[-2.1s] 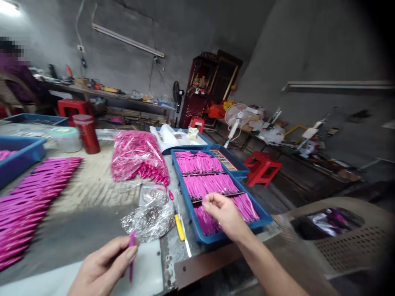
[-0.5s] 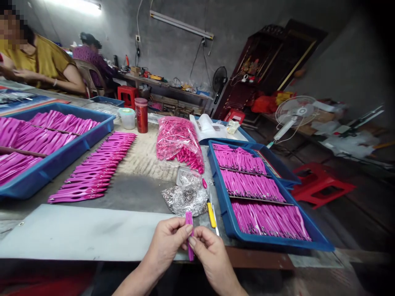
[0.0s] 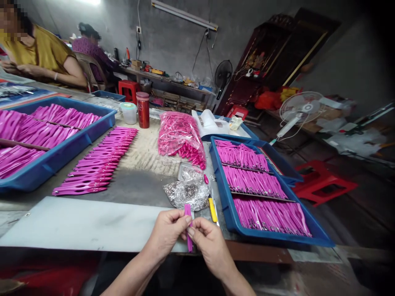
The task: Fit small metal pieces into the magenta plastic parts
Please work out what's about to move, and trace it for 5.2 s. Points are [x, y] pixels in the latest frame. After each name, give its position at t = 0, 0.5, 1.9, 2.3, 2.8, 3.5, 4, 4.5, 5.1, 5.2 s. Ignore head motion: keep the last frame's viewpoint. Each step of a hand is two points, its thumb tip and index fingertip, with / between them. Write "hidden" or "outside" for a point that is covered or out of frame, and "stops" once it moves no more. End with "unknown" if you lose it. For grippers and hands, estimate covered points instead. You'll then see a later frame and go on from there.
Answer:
long magenta plastic part: [188, 226] [186, 220] hidden hidden [178, 205] [180, 210] [178, 227] [188, 214] [186, 208] [184, 207]
second long magenta plastic part: [190, 227] [188, 221] hidden hidden [176, 207] [179, 213] [177, 231] hidden hidden hidden
left hand: [196, 217]/[190, 229] [193, 210]/[189, 220] [182, 197]/[180, 206] [182, 198]/[179, 207] [183, 196]/[178, 208] [188, 201]/[180, 209] [188, 217]/[179, 229] [192, 217]/[194, 221] [186, 208]/[187, 208] [183, 208]/[185, 210]
right hand: [188, 225]/[190, 236] [185, 220]/[189, 229] [182, 190]/[179, 195] [181, 191]/[178, 196] [183, 186]/[180, 191] [185, 188]/[184, 195] [187, 206]/[189, 215] [193, 207]/[193, 217] [189, 200]/[190, 211] [187, 200]/[187, 211]

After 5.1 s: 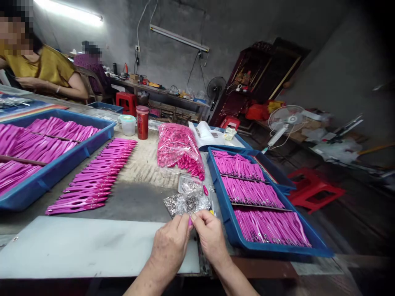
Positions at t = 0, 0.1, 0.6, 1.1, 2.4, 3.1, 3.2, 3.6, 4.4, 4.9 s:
long magenta plastic part: [189, 223] [188, 222] [185, 220] [186, 220] [190, 238] [190, 240] [190, 240] [189, 244] [190, 249] [191, 251]
small glossy dark pink plastic piece: [206, 190] [206, 190] [206, 190] hidden [203, 230] [201, 234] [201, 235] [201, 239] [200, 246] [199, 249]
left hand: [190, 224]/[190, 223] [187, 224]/[188, 225] [184, 220]/[184, 219] [184, 222]/[184, 221] [189, 242]/[189, 238] [187, 244]/[187, 241] [187, 245]/[187, 241] [187, 248]/[187, 244] [188, 252]/[188, 253] [190, 254]/[189, 257]
right hand: [192, 214]/[194, 226] [190, 215]/[191, 227] [204, 181]/[204, 184] [197, 184]/[200, 182] [207, 221]/[208, 228] [208, 235]/[206, 232] [208, 236]/[207, 233] [209, 240]/[208, 238] [203, 250]/[199, 244] [200, 252]/[195, 253]

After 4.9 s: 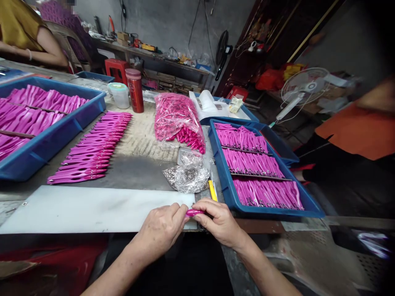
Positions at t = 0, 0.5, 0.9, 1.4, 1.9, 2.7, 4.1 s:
long magenta plastic part: [187, 214] [187, 214] [185, 211] [183, 208] [181, 206] stops
small glossy dark pink plastic piece: [194, 212] [194, 213] [193, 213] [192, 210] [187, 204] stops
left hand: [186, 216]/[185, 218] [186, 218]/[185, 219] [186, 216]/[185, 217] [183, 213]/[183, 211] [179, 207]/[178, 207] [178, 207]/[177, 209] [179, 206]/[176, 210]
right hand: [195, 214]/[190, 215] [194, 215]/[189, 216] [193, 214]/[188, 215] [192, 212]/[187, 210] [197, 185]/[193, 185] [189, 174]/[189, 178] [191, 174]/[188, 178]

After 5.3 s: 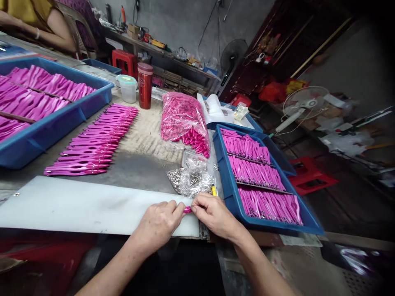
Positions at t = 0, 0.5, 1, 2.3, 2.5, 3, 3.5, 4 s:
right hand: [195, 205]/[197, 215] [193, 205]/[195, 214] [192, 200]/[196, 206] [195, 197]/[195, 205] [193, 206]/[190, 212] [193, 210]/[189, 213] [193, 210]/[188, 216] [194, 212]/[190, 220]

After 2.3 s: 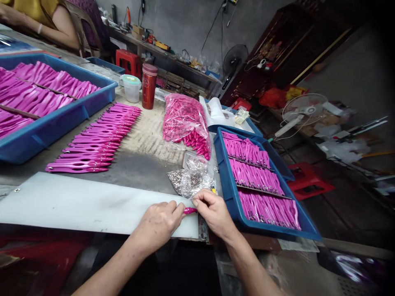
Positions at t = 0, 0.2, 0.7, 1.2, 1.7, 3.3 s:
small metal pin: [193, 201] [190, 208] [190, 209] [189, 211] hidden hidden
right hand: [195, 198]/[195, 207] [193, 207]/[190, 213] [193, 211]/[189, 214] [194, 212]/[188, 217] [194, 213]/[190, 221] [189, 207]/[187, 217]

